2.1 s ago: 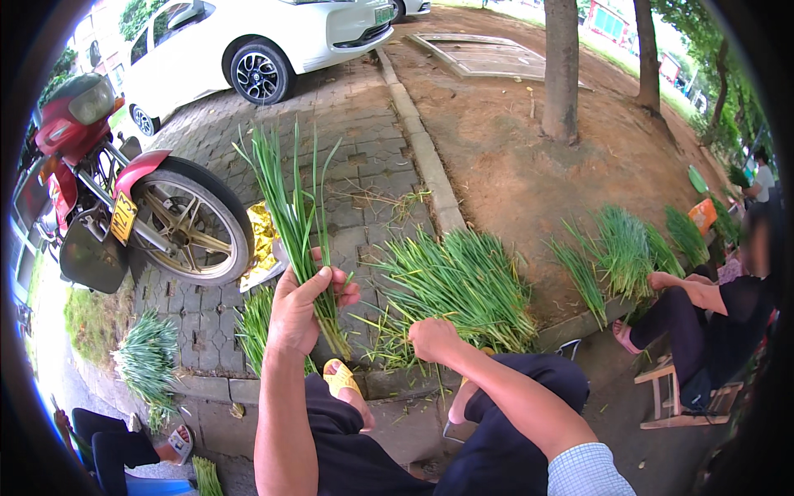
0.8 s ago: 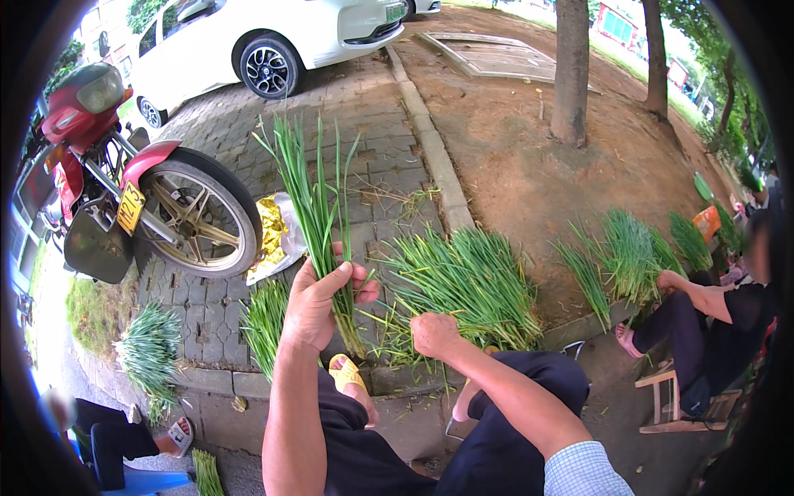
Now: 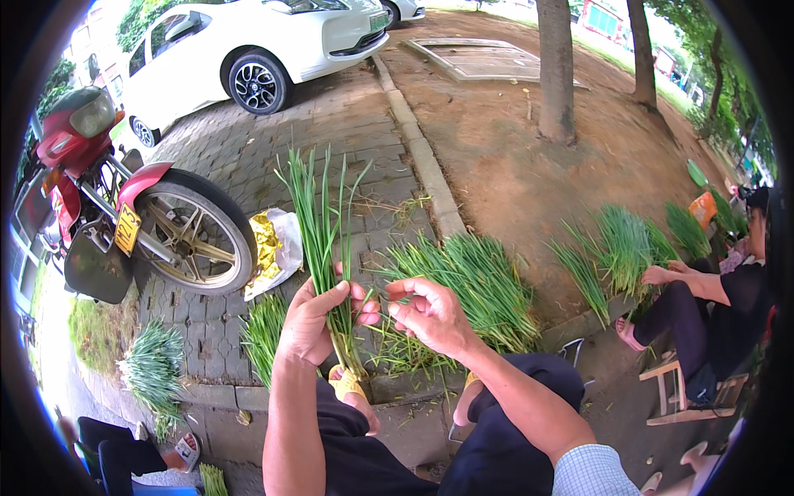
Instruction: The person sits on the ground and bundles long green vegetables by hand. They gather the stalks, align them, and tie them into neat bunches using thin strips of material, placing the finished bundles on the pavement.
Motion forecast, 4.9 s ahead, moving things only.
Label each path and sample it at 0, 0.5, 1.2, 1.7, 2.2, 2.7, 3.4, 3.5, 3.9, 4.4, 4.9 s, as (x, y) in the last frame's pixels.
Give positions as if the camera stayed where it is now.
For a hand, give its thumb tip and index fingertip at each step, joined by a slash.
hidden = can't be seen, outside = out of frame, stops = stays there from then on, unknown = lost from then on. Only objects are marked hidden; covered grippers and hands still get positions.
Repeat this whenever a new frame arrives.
bunch of long green chives: (324, 270) (329, 268) (339, 264) (348, 268) (351, 270) (336, 267) (313, 268) (314, 271) (332, 279) (367, 287) (363, 286)
thin yellowed chive leaf: hidden hidden hidden hidden hidden (381, 324) (369, 308) (368, 304) (379, 317) hidden hidden
left hand: (345, 284)/(344, 268) (352, 286)/(349, 270) (362, 291)/(357, 272) (370, 297)/(369, 282) (369, 303)/(368, 290) (358, 292)/(357, 277) (331, 283)/(330, 270) (331, 284)/(331, 272) (343, 301)/(349, 285) (369, 333)/(381, 313) (375, 327)/(383, 307)
right hand: (391, 309)/(388, 296) (388, 313)/(387, 311) (385, 320)/(387, 306) (385, 329)/(384, 321) (385, 335)/(394, 329) (388, 355)/(395, 353) (400, 389)/(408, 385) (395, 368)/(402, 368) (408, 308)/(409, 309) (392, 325)/(381, 321) (414, 304)/(409, 307)

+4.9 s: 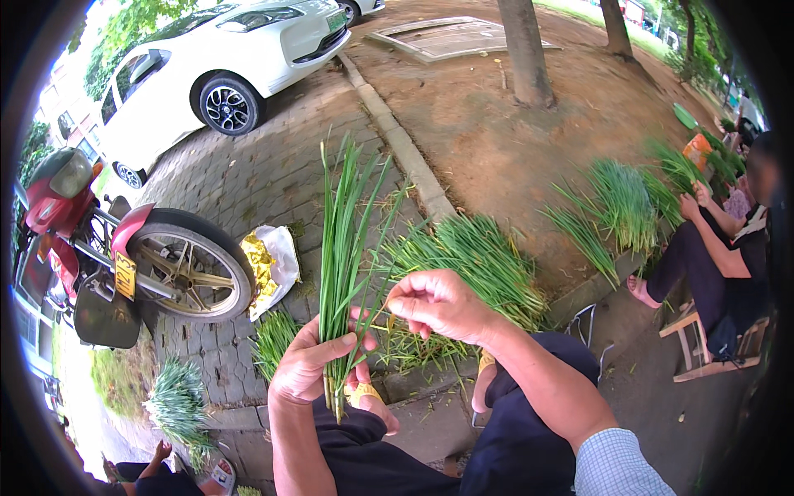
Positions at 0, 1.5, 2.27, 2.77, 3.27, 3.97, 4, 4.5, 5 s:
bunch of long green chives: (335, 295) (313, 299) (300, 309) (266, 312) (253, 315) (275, 308) (275, 307) (287, 301) (292, 300)
thin yellowed chive leaf: hidden (399, 304) (399, 314) (403, 321) (455, 267) hidden hidden hidden hidden
left hand: (353, 336)/(361, 313) (335, 324)/(352, 307) (310, 321)/(331, 303) (274, 320)/(291, 302) (272, 327)/(282, 311) (294, 313)/(303, 297) (294, 312)/(304, 296) (303, 306)/(314, 292) (310, 313)/(323, 297)
right hand: (391, 305)/(389, 308) (440, 246)/(429, 252) (449, 240)/(441, 246) (473, 234)/(467, 239) (457, 259)/(455, 259) (406, 350)/(396, 341) (402, 349)/(391, 338) (355, 367)/(345, 364) (361, 363)/(361, 366)

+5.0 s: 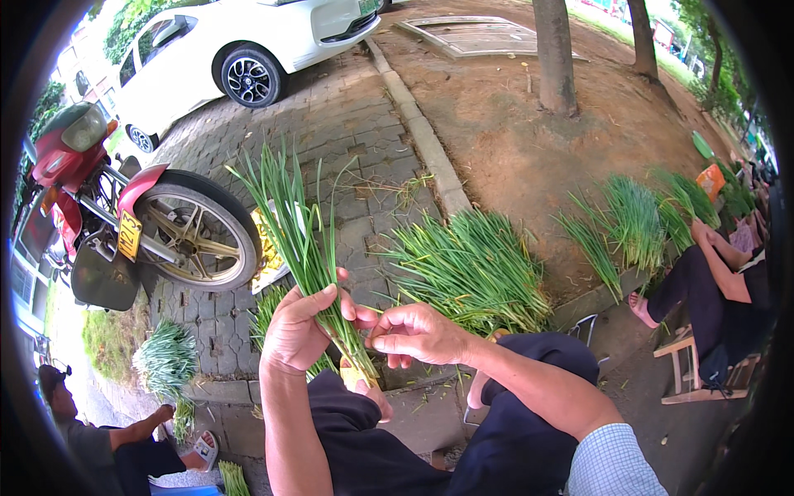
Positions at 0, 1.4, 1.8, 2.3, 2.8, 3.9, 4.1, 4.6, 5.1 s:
bunch of long green chives: (313, 270) (302, 274) (322, 276) (314, 277) (294, 273) (239, 281) (254, 277) (283, 269) (307, 259)
left hand: (331, 286)/(345, 271) (320, 280)/(334, 266) (338, 274)/(348, 265) (330, 267)/(333, 264) (315, 264)/(313, 262) (273, 274)/(272, 273) (290, 276)/(292, 277) (320, 281)/(320, 278) (348, 278)/(346, 274)
right hand: (375, 343)/(374, 347) (420, 323)/(411, 302) (392, 343)/(376, 335) (392, 339)/(378, 339) (395, 328)/(386, 332) (439, 291)/(432, 303) (433, 290)/(428, 297) (426, 311)/(422, 303) (376, 339)/(379, 323)

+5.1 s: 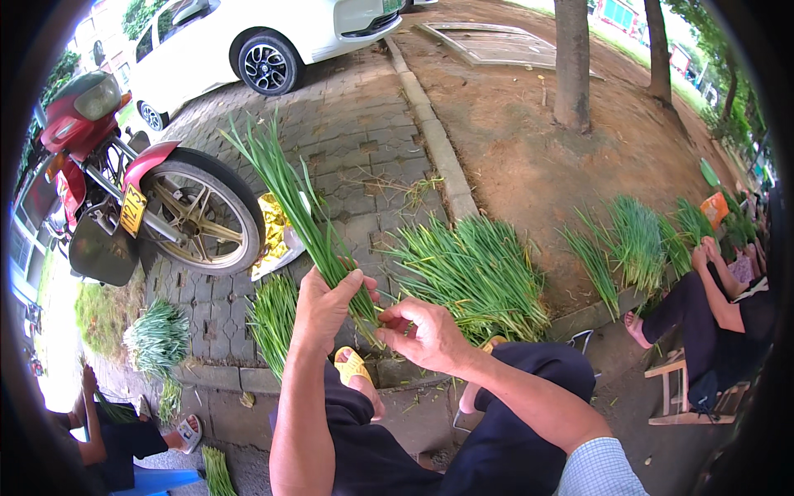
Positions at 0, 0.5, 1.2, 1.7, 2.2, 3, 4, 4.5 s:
bunch of long green chives: (319, 248) (320, 251) (315, 253) (323, 252) (304, 260) (305, 258) (355, 251) (366, 261)
left hand: (360, 271)/(357, 266) (359, 268)/(356, 265) (353, 268)/(350, 266) (364, 271)/(360, 266) (339, 269)/(339, 268) (347, 272)/(345, 268) (382, 275)/(392, 273) (385, 275)/(395, 272)
right hand: (381, 334)/(385, 319) (400, 322)/(406, 320) (407, 330)/(408, 330) (399, 338)/(402, 337) (421, 315)/(423, 317) (427, 319)/(430, 318) (386, 315)/(386, 303) (390, 300)/(388, 298)

